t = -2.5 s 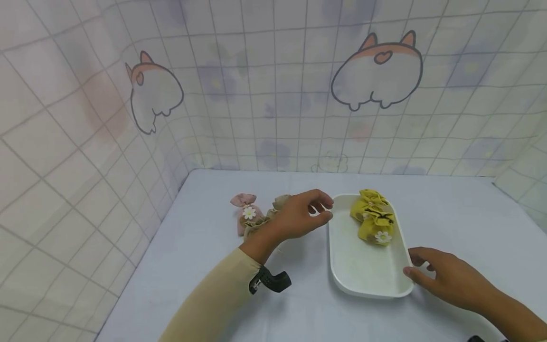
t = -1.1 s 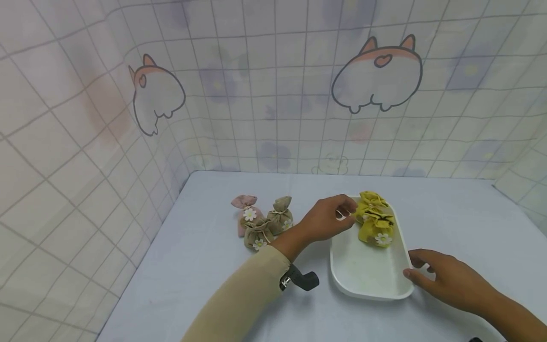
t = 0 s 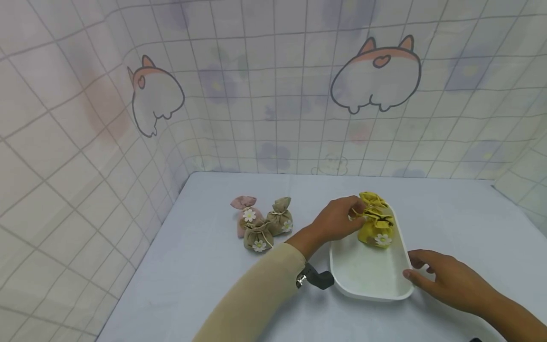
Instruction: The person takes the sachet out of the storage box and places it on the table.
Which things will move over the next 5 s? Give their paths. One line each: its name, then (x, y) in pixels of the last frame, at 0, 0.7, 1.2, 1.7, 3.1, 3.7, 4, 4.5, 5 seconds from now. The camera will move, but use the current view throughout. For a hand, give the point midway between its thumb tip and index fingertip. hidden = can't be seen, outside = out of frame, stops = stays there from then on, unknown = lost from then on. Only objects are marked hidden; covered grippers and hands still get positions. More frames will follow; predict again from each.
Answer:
yellow sachet with white flower: (377, 232) (377, 232) (367, 238) (358, 229) (331, 208) (317, 212) (311, 213) (305, 225) (303, 218)
left hand: (360, 213) (363, 216) (362, 216) (354, 207) (326, 185) (312, 190) (306, 191) (311, 189) (321, 190)

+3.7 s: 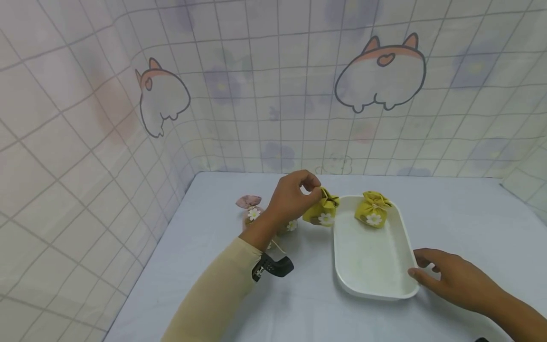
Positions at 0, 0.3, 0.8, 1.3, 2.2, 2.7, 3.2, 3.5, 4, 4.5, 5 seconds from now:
yellow sachet with white flower: (321, 210) (315, 211) (309, 222) (307, 214) stops
left hand: (316, 189) (310, 190) (315, 188) (325, 189) (345, 193) (355, 198) (359, 196) (360, 196) (360, 195) (362, 202) (360, 204)

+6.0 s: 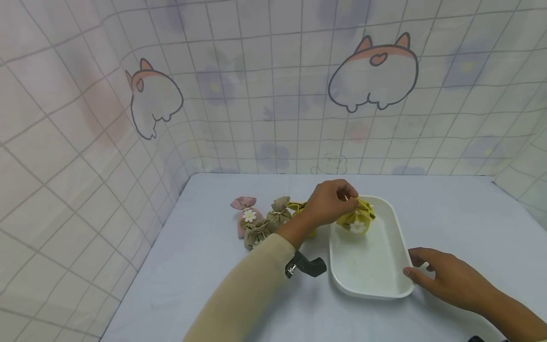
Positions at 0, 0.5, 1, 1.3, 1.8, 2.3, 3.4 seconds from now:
yellow sachet with white flower: (356, 217) (350, 210) (344, 210) (336, 208) (328, 213) (317, 216) (292, 229)
left hand: (351, 199) (346, 192) (339, 190) (332, 190) (323, 194) (312, 197) (286, 210)

